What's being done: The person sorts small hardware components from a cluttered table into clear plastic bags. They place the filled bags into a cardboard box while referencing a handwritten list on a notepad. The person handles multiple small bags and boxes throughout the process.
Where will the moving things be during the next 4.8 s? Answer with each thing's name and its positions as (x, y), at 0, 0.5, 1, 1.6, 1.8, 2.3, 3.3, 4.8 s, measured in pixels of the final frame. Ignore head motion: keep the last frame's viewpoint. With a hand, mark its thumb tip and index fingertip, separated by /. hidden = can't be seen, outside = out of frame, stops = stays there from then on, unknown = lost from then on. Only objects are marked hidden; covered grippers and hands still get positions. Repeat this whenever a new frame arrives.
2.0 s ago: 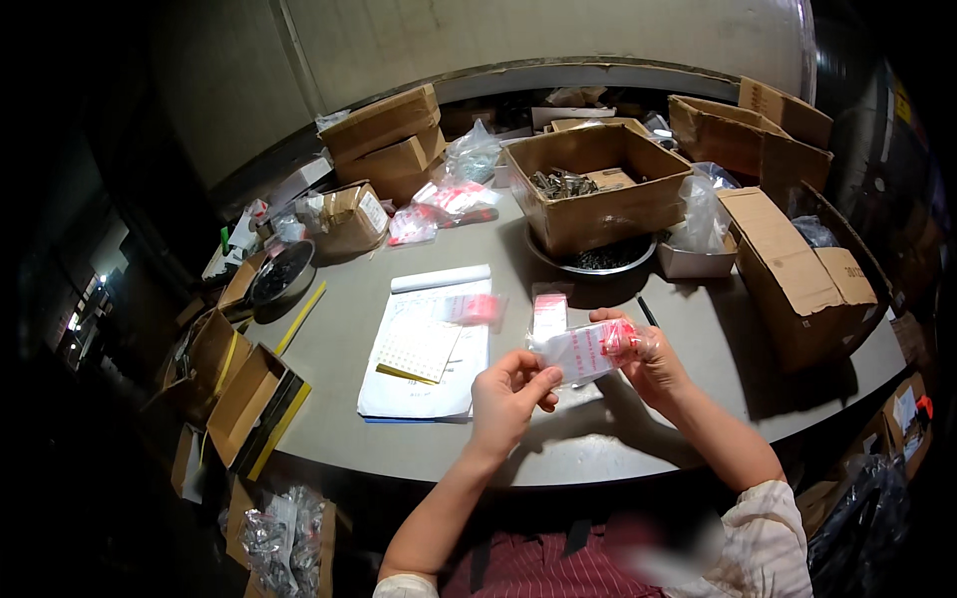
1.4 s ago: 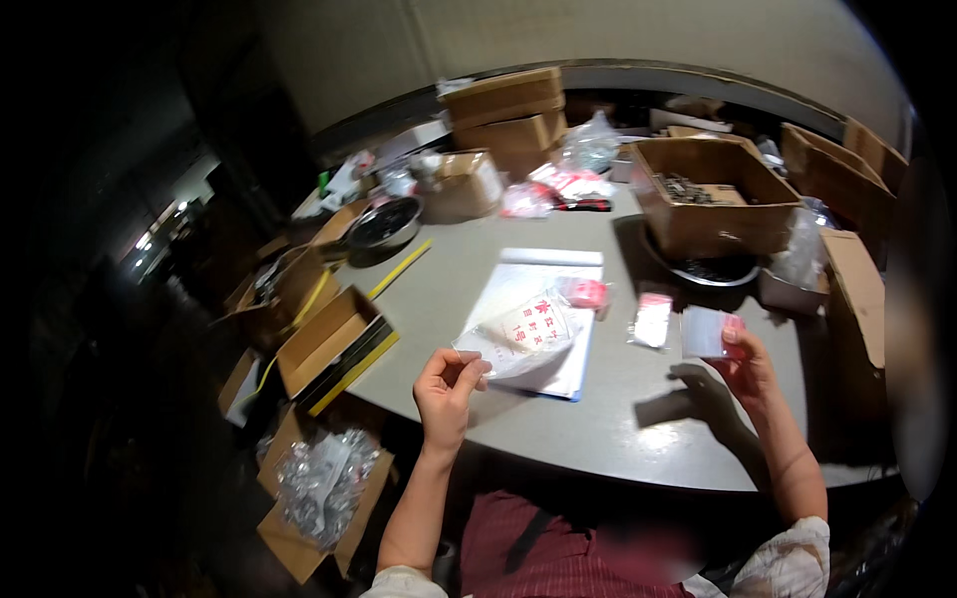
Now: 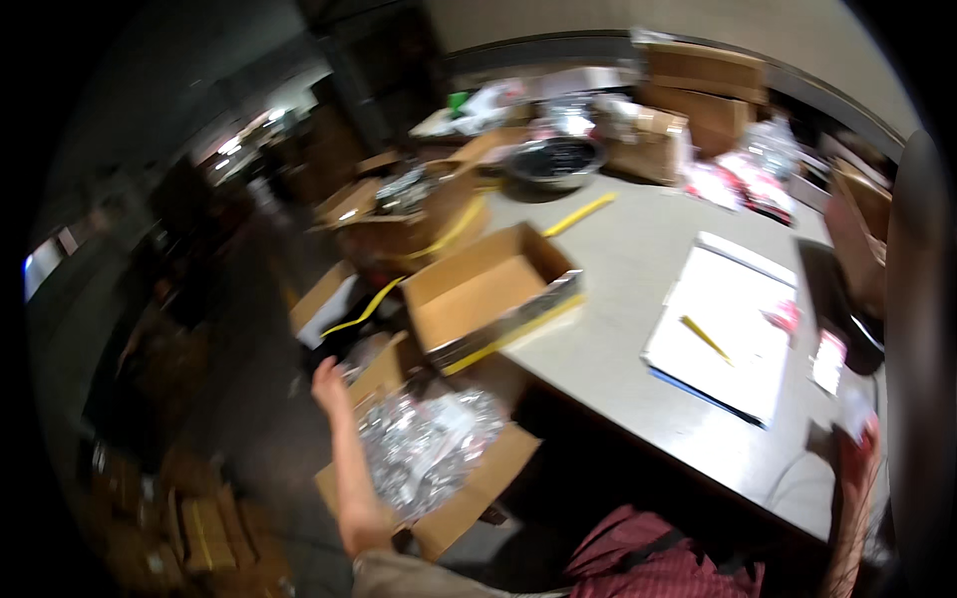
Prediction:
stack of small zip bags: (857, 416) (810, 427) (813, 428) (810, 406) (814, 404) (813, 416) (816, 422) (822, 421)
shallow cardboard box with black and yellow sides: (490, 296) (490, 296) (477, 287) (709, 575) (724, 569) (720, 560) (777, 567) (777, 567)
sheet of small stickers: (721, 327) (721, 327) (721, 327) (721, 327) (721, 327) (721, 327) (714, 318) (783, 495)
left hand: (332, 368)/(329, 358) (539, 355)/(560, 353) (566, 274)/(557, 246) outside outside outside (693, 310)/(681, 261) (782, 460)/(778, 451)
right hand: (869, 427)/(860, 410) (821, 430)/(818, 417) (815, 441)/(821, 418) (814, 419)/(817, 395) (817, 416)/(820, 389) (816, 426)/(819, 400) (826, 444)/(832, 420) (802, 476)/(810, 458)

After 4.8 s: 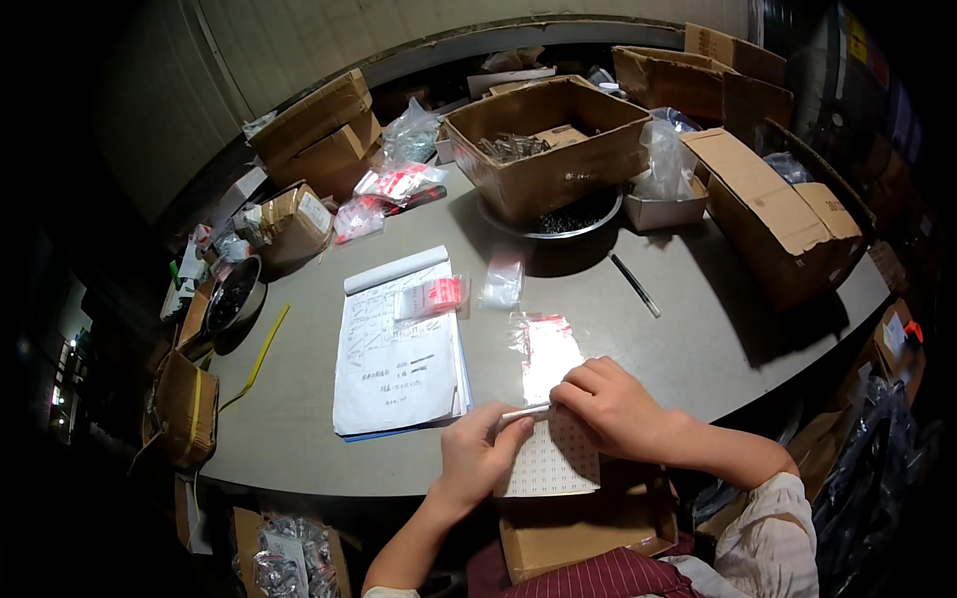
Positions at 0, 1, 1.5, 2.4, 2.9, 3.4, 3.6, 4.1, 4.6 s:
sheet of small stickers: (550, 453) (585, 462) (600, 479) (564, 485) (545, 493) (561, 485) (572, 473) (571, 468) (583, 477)
single clear zip bag: hidden hidden (610, 391) (597, 425) (591, 456) hidden hidden hidden hidden
left hand: (527, 422)/(520, 415) (571, 431)/(559, 417) (590, 453)/(575, 438) (564, 469)/(554, 455) (546, 478)/(544, 467) (555, 469)/(543, 456) (565, 457)/(548, 444) (561, 435)/(549, 427) (564, 448)/(547, 444)
right hand: (573, 413)/(561, 397) (579, 351)/(591, 336) (623, 423)/(650, 403) (619, 427)/(627, 409) (629, 463)/(608, 446) (625, 461)/(606, 448) (596, 449)/(589, 432) (592, 444)/(582, 427) (605, 385)/(610, 379)

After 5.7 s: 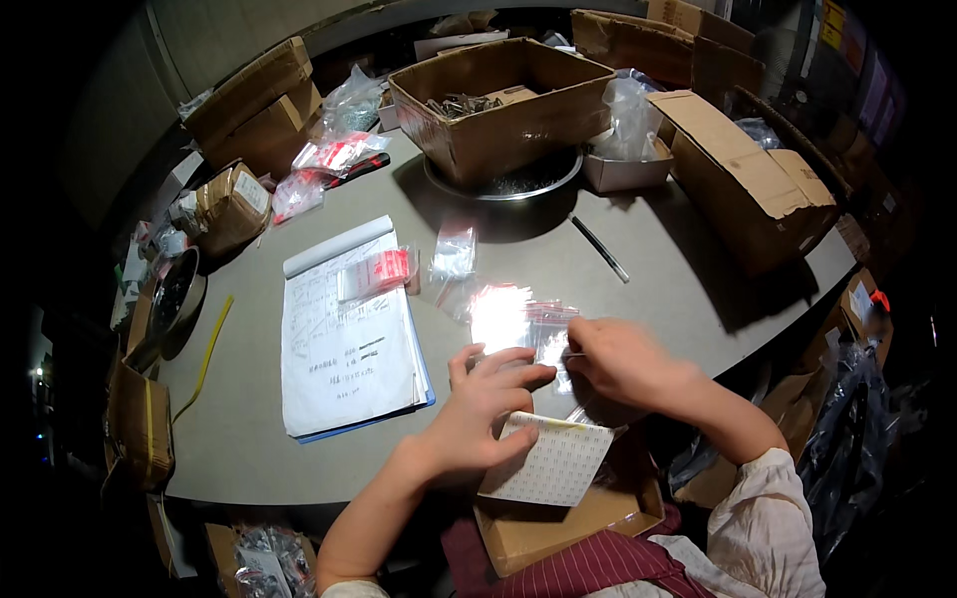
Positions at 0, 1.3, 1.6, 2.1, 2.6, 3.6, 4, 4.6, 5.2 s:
sheet of small stickers: (547, 460) (543, 443) (536, 435) (529, 471) (525, 480) (537, 461) (541, 457) (542, 451) (529, 454)
single clear zip bag: hidden (551, 337) (551, 337) (550, 333) (587, 432) hidden hidden hidden hidden
single clear zip bag: hidden hidden hidden hidden hidden (553, 337) (553, 337) (552, 345) (553, 357)
left hand: (533, 438)/(523, 422) (519, 392)/(514, 396) (507, 383)/(502, 383) (522, 412)/(511, 410) (528, 419)/(516, 425) (530, 409)/(523, 411) (535, 406)/(529, 405) (524, 397)/(528, 389) (512, 397)/(514, 393)
right hand: (571, 369)/(578, 347) (547, 397)/(540, 379) (573, 378)/(574, 358) (568, 334)/(578, 320) (590, 387)/(586, 366) (565, 415)/(565, 396) (554, 408)/(559, 393) (567, 332)/(581, 302) (581, 358)/(589, 343)

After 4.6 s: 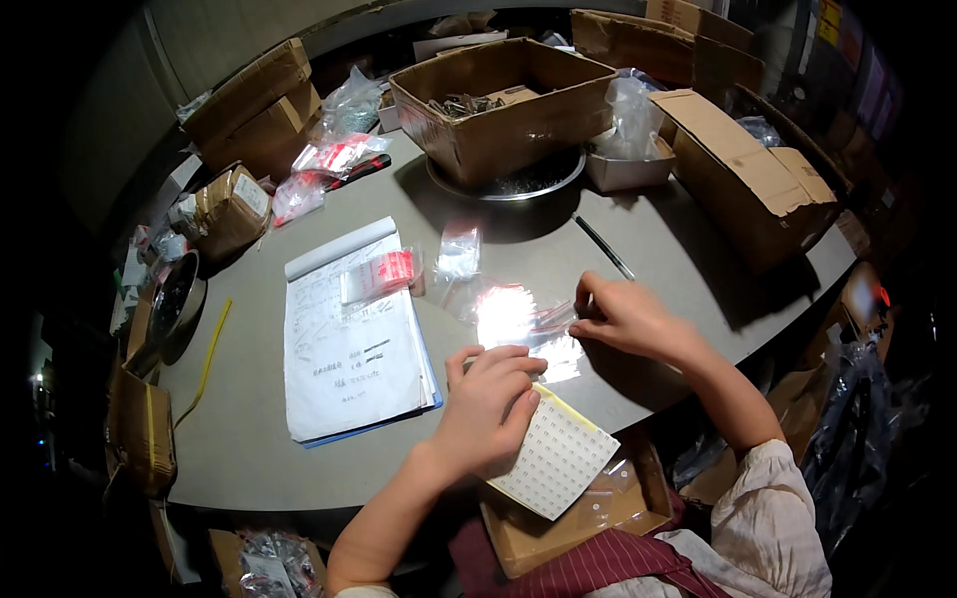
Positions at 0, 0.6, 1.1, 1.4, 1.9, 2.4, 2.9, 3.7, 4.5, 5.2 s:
sheet of small stickers: (550, 451) (537, 455) (539, 454) (548, 422) (547, 428) (543, 436) (547, 440) (545, 437) (498, 410) (577, 397)
left hand: (531, 398)/(535, 389) (519, 398)/(521, 393) (522, 398)/(524, 391) (521, 391)/(522, 371) (529, 401)/(522, 371) (530, 400)/(531, 373) (531, 405)/(533, 376) (530, 399)/(531, 373) (457, 360)/(466, 345) (532, 392)/(526, 383)
right hand: (573, 332)/(586, 301) (587, 357)/(595, 342) (610, 464)/(629, 444) (599, 410)/(598, 397) (593, 388)/(589, 374) (591, 398)/(594, 387) (584, 356)/(595, 338) (576, 357)/(574, 347) (610, 430)/(609, 428) (463, 315)/(437, 288)

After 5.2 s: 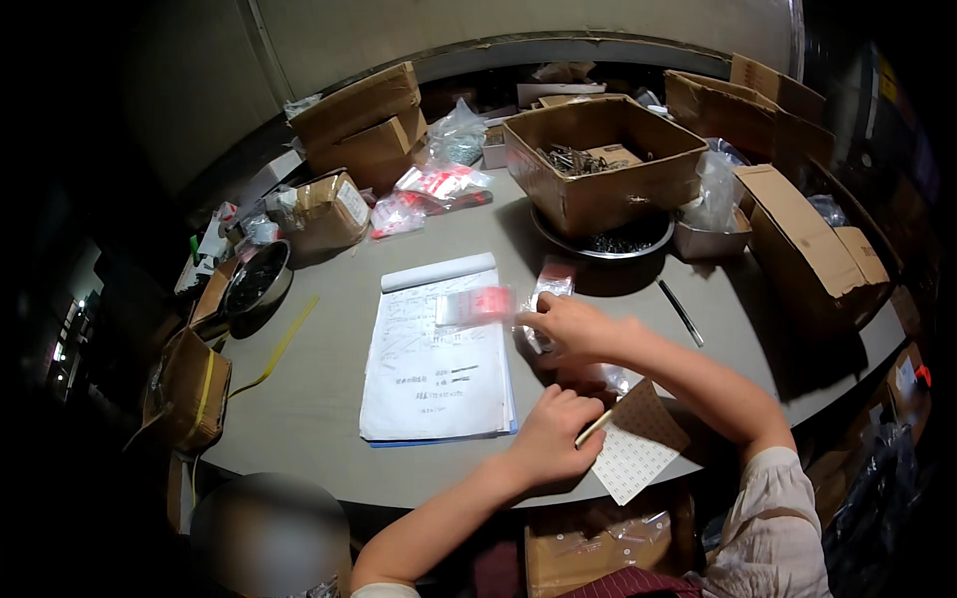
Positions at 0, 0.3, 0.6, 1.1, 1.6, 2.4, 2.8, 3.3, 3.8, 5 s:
sheet of small stickers: (636, 444) (636, 443) (636, 448) (623, 475) (612, 486) (609, 488) (618, 494) (620, 486) (606, 482) (614, 474)
single clear zip bag: (535, 336) (534, 322) (602, 327) (653, 393) (659, 407) (643, 416) (633, 418) (624, 425) hidden hidden
left hand: (597, 433)/(593, 424) (603, 429)/(605, 410) (601, 436)/(613, 402) (591, 454)/(587, 440) (586, 470)/(582, 456) (590, 461)/(587, 450) (592, 471)/(589, 461) (588, 489)/(590, 479) (587, 464)/(586, 448) (597, 433)/(593, 431)
right hand: (544, 354)/(524, 325) (557, 325)/(548, 318) (631, 327)/(622, 322) (682, 397)/(666, 360) (694, 448)/(675, 426) (666, 455)/(669, 446) (648, 434)/(653, 427) (638, 440)/(647, 414) (666, 483)/(661, 438) (656, 446)/(660, 430)

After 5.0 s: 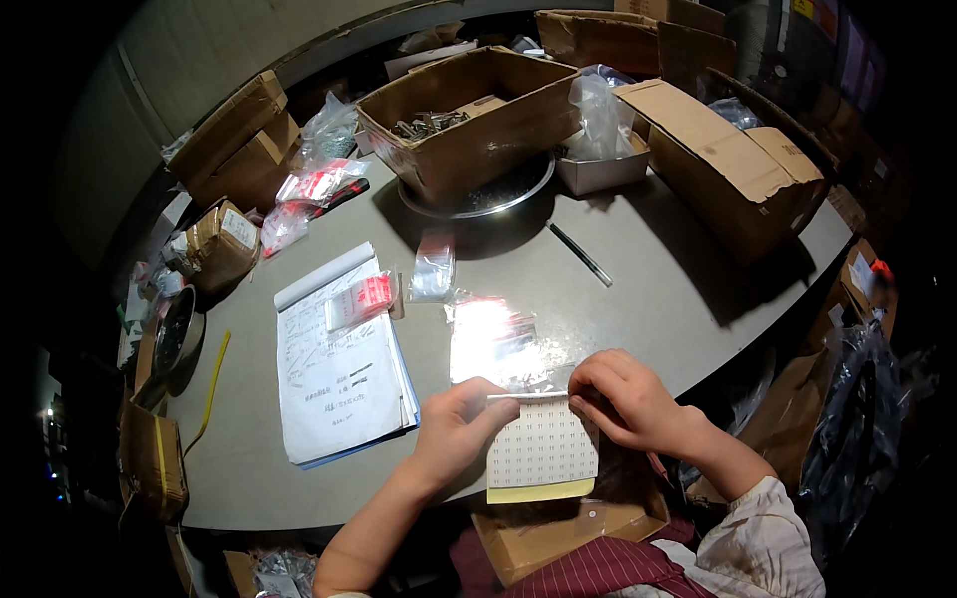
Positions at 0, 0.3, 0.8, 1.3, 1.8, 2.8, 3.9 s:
sheet of small stickers: (543, 446) (543, 452) (552, 484) (556, 482) (529, 470) (537, 456) (522, 462)
left hand: (512, 406)/(509, 404) (519, 413)/(516, 410) (548, 451)/(544, 434) (541, 455)/(536, 440) (505, 442)/(504, 430) (499, 413)/(496, 402) (490, 428)/(502, 420)
right hand: (583, 406)/(582, 388) (590, 400)/(586, 383) (586, 405)/(587, 391) (577, 391)/(567, 373) (618, 446)/(603, 433) (536, 355)/(542, 347) (589, 427)/(582, 405)

